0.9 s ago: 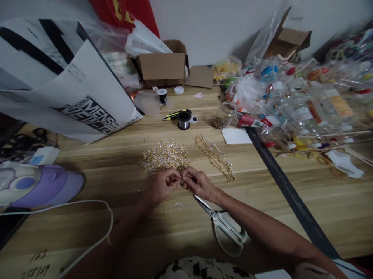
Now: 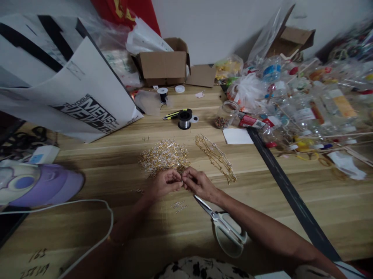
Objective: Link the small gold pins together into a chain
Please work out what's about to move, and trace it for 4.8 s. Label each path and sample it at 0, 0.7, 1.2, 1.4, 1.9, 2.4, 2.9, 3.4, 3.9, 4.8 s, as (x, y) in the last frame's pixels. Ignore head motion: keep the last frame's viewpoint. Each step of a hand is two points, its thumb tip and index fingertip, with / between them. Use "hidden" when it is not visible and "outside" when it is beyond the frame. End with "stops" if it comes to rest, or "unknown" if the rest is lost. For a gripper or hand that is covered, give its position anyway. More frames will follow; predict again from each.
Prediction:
left hand: (185, 185)/(181, 182) (184, 182)/(180, 183) (180, 178)/(177, 179) (180, 178)/(178, 180) (179, 175)/(180, 177) (177, 177)/(181, 165) (180, 181)/(184, 160) (182, 183)/(187, 163) (182, 184)/(188, 164) (184, 181)/(182, 184)

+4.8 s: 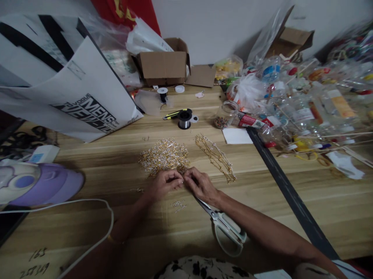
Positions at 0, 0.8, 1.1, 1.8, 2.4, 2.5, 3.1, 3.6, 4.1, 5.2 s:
short chain of small gold pins: (184, 180) (175, 183) (180, 181) (180, 181) (178, 182) (178, 182) (179, 182) (177, 182) (177, 183) (181, 182)

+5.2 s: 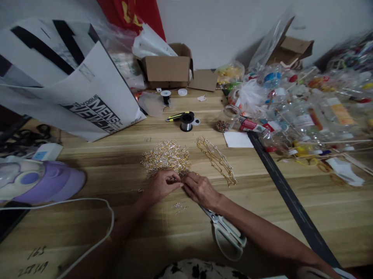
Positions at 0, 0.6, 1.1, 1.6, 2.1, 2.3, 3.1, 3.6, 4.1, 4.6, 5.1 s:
left hand: (182, 183)/(180, 183) (179, 183)/(179, 185) (181, 185)/(182, 188) (180, 183)/(181, 184) (180, 183)/(181, 179) (180, 182)/(181, 178) (181, 183)/(185, 175) (180, 183)/(185, 176) (179, 182)/(185, 178) (181, 182)/(184, 175) (181, 182)/(185, 179)

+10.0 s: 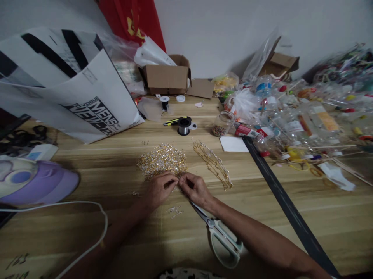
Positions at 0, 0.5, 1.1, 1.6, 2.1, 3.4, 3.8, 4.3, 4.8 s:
right hand: (180, 183)/(181, 188) (181, 183)/(181, 187) (180, 183)/(181, 187) (179, 183)/(179, 182) (180, 182)/(182, 184) (188, 187)/(185, 186) (187, 188)/(184, 187) (186, 189)/(184, 187) (189, 189)/(184, 188)

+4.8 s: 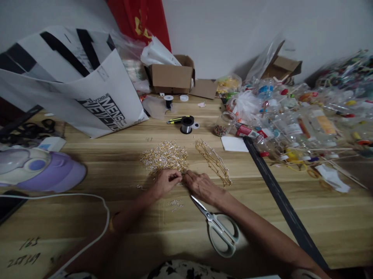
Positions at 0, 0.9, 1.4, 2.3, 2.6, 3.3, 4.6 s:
left hand: (181, 178)/(181, 182) (180, 178)/(179, 180) (182, 180)/(178, 180) (181, 176)/(179, 177) (181, 176)/(179, 178) (179, 172)/(177, 174) (183, 180)/(181, 180)
right hand: (191, 184)/(186, 183) (185, 185)/(181, 184) (184, 182)/(177, 172) (183, 180)/(182, 183) (185, 178)/(184, 180) (184, 179)/(183, 182) (183, 178)/(182, 177)

